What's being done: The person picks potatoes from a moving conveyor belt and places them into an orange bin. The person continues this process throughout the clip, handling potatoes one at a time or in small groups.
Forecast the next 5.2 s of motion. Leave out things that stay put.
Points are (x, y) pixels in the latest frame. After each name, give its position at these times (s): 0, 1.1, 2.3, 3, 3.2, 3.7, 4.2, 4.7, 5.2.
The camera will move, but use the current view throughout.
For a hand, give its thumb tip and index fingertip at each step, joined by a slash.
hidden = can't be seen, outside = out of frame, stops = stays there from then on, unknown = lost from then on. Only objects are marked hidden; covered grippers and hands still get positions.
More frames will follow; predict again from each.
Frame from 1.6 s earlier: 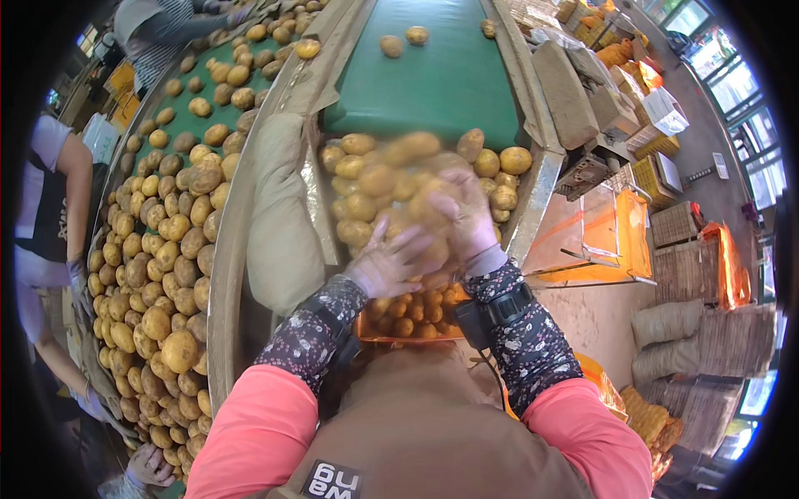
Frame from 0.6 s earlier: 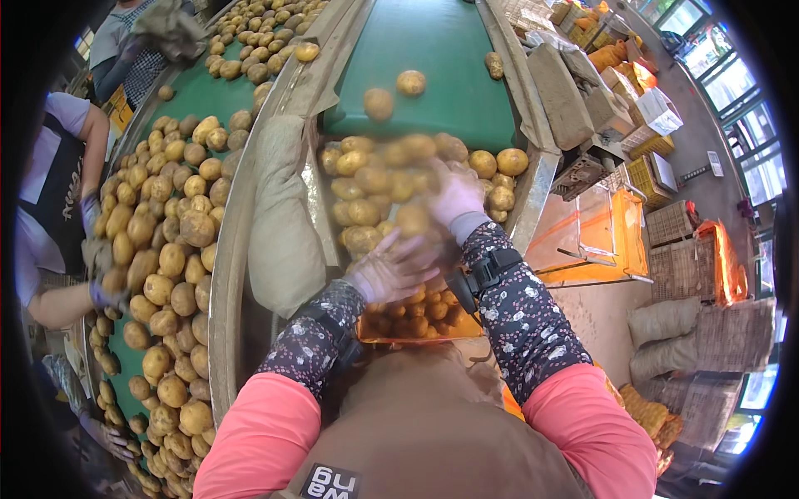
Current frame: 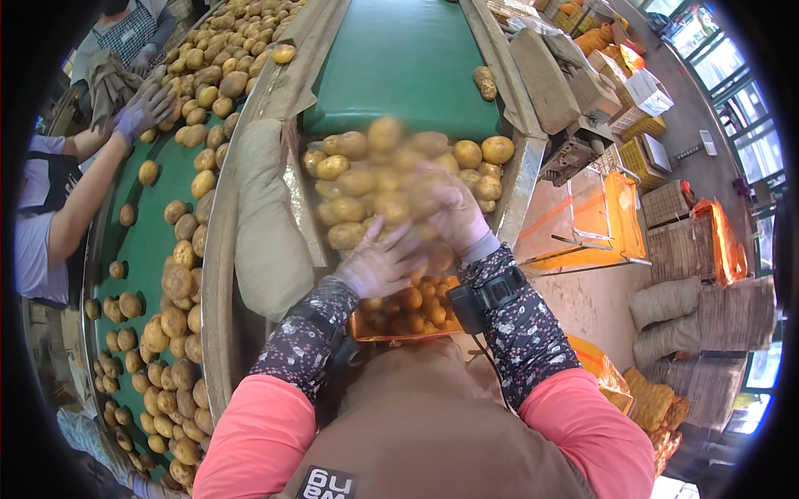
oval yellow potato: hidden hidden hidden hidden (332, 155) (386, 196) hidden hidden hidden
left hand: (406, 283)/(421, 259) (402, 269)/(411, 235) (407, 284)/(415, 258) (404, 277)/(407, 253) (406, 285)/(413, 260) (405, 286)/(408, 271) (399, 289)/(403, 264) (405, 278)/(416, 248) (402, 291)/(411, 272)
right hand: (429, 191)/(417, 163) (438, 210)/(451, 184) (379, 203)/(372, 177) (324, 182)/(318, 168) (339, 156)/(330, 138) (373, 193)/(360, 175) (356, 200)/(362, 165) (422, 193)/(427, 168) (353, 174)/(347, 152)

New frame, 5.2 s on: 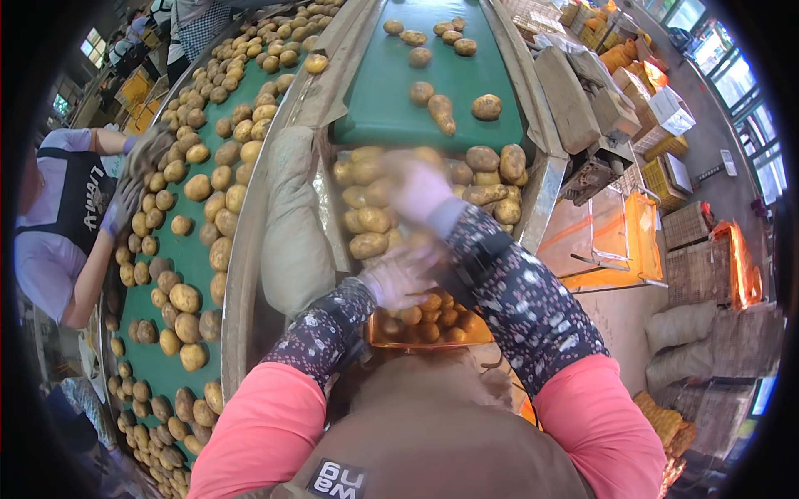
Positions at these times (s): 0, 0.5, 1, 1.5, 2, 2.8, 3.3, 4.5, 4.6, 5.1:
round brown potato: hidden hidden hidden hidden (415, 191) (560, 230) (540, 239) (528, 253) (554, 251) hidden
right hand: (382, 186)/(378, 165) (358, 194)/(355, 178) (379, 159)/(381, 133) (409, 155)/(408, 149) (405, 200)/(404, 169) (564, 219)/(557, 205) (539, 248)/(536, 210) (544, 248)/(526, 230) (556, 239)/(558, 221) (648, 143)/(656, 115)

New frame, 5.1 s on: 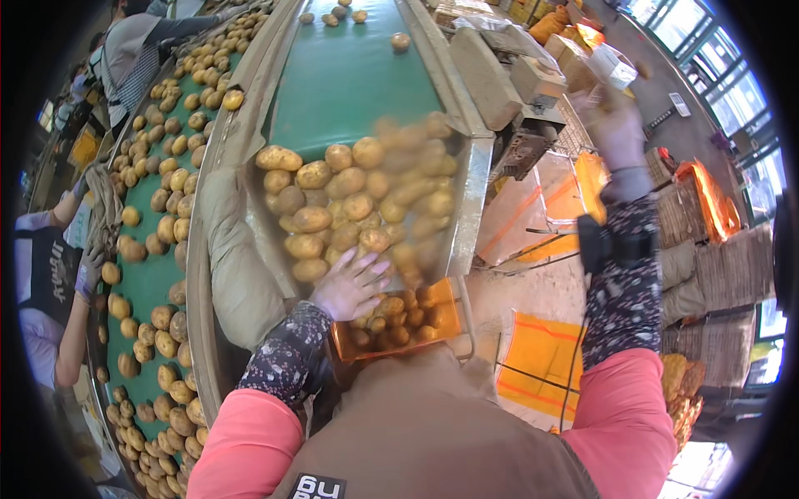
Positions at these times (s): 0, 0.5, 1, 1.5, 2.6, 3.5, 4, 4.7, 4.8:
oval tan potato: hidden hidden hidden hidden (340, 198) (351, 236) (411, 240) hidden hidden
left hand: (378, 300)/(386, 280) (373, 299)/(381, 275) (364, 284)/(359, 261) (361, 276)/(354, 247) (368, 299)/(380, 273) (373, 300)/(377, 283) (371, 299)/(383, 274) stops
right hand: (572, 100)/(576, 69) (353, 208)/(341, 175) (363, 251)/(356, 228) (368, 206)/(359, 180) (340, 215)/(335, 183) (350, 231)/(344, 215) (416, 224)/(405, 214) (519, 159)/(524, 131) (433, 198)/(424, 168)

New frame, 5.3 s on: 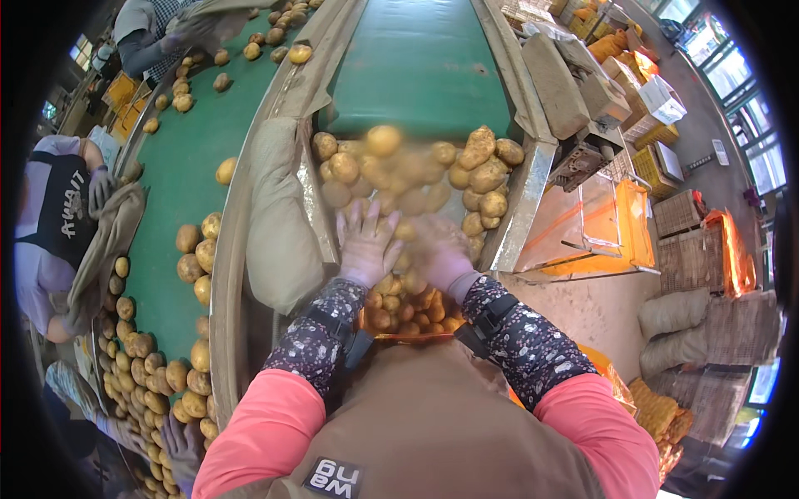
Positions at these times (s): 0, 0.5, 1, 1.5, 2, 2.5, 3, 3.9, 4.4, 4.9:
round yellow potato: (383, 140) (392, 150) (402, 162) (414, 177) (461, 198) (448, 198) (460, 196) (477, 204) (478, 197) (472, 205)
left hand: (399, 246)/(396, 215) (408, 277)/(418, 255) (408, 275)/(417, 254) (404, 257)/(406, 231) (405, 250)/(400, 218) (401, 259)/(408, 229) (407, 271)/(425, 246) stops
right hand: (419, 252)/(412, 222) (377, 161)/(364, 136) (391, 180)/(381, 163) (420, 176)/(404, 159) (459, 175)/(448, 173) (454, 191)/(437, 176) (446, 213)/(465, 160) (453, 209)/(472, 184) (457, 200)/(480, 174) (448, 205)/(471, 178)

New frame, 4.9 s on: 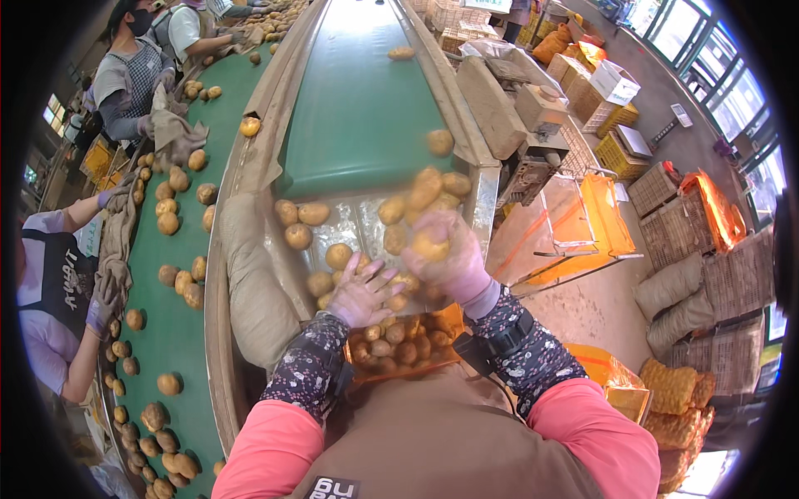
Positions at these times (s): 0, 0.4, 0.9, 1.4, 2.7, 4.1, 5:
round yellow potato: (431, 246) (428, 248) (445, 249) (469, 245) hidden hidden hidden
long golden potato: hidden hidden hidden hidden hidden (388, 212) (371, 228)
left hand: (389, 312)/(401, 285) (389, 313)/(400, 285) (395, 313)/(405, 283) (395, 311)/(403, 282) (379, 301)/(377, 270) (374, 294)/(368, 267) (389, 327)/(404, 301)
right hand: (404, 254)/(421, 223) (404, 256)/(421, 227) (419, 253)/(437, 234) (463, 224)/(476, 218) (407, 252)/(400, 219) (410, 225)/(425, 200) (381, 223)/(376, 201)

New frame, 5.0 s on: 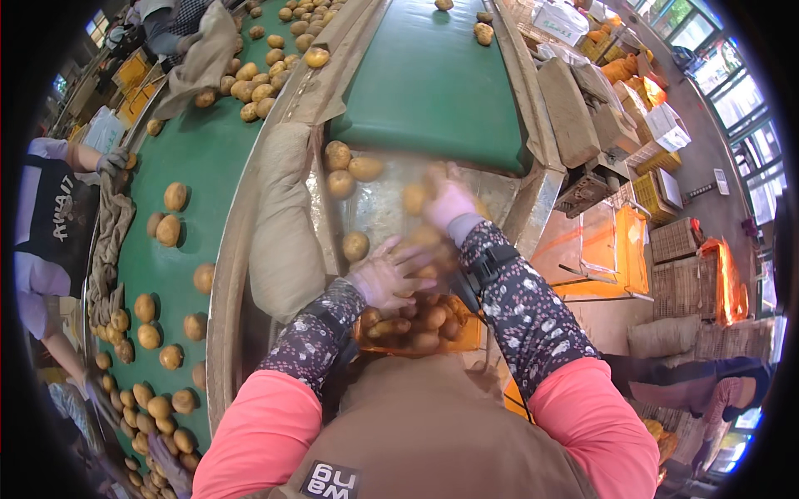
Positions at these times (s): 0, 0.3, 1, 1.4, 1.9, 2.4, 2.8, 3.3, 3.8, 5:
long golden potato: (417, 197) (400, 201) (421, 202) (445, 203) (516, 253) (729, 293) hidden hidden hidden hidden
mottled yellow-brown potato: (443, 4) (443, 4) (443, 4) (443, 4) (443, 4) (443, 4) (443, 4) (443, 4) (448, 228) hidden
left hand: (410, 304)/(433, 280) (411, 303)/(433, 280) (412, 301)/(433, 280) (412, 300)/(431, 277) (404, 297)/(424, 275) (404, 297)/(423, 276) (409, 294)/(427, 272) (406, 293)/(419, 265) (409, 290)/(423, 259) (412, 296)/(426, 270)
right hand: (429, 194)/(429, 171) (413, 186)/(410, 175) (433, 194)/(408, 195) (430, 223)/(434, 195) (513, 244)/(515, 221) (720, 278)/(741, 283) (517, 230)/(513, 202) (448, 247)/(445, 211) (437, 235)/(437, 204) (389, 186)/(384, 174)

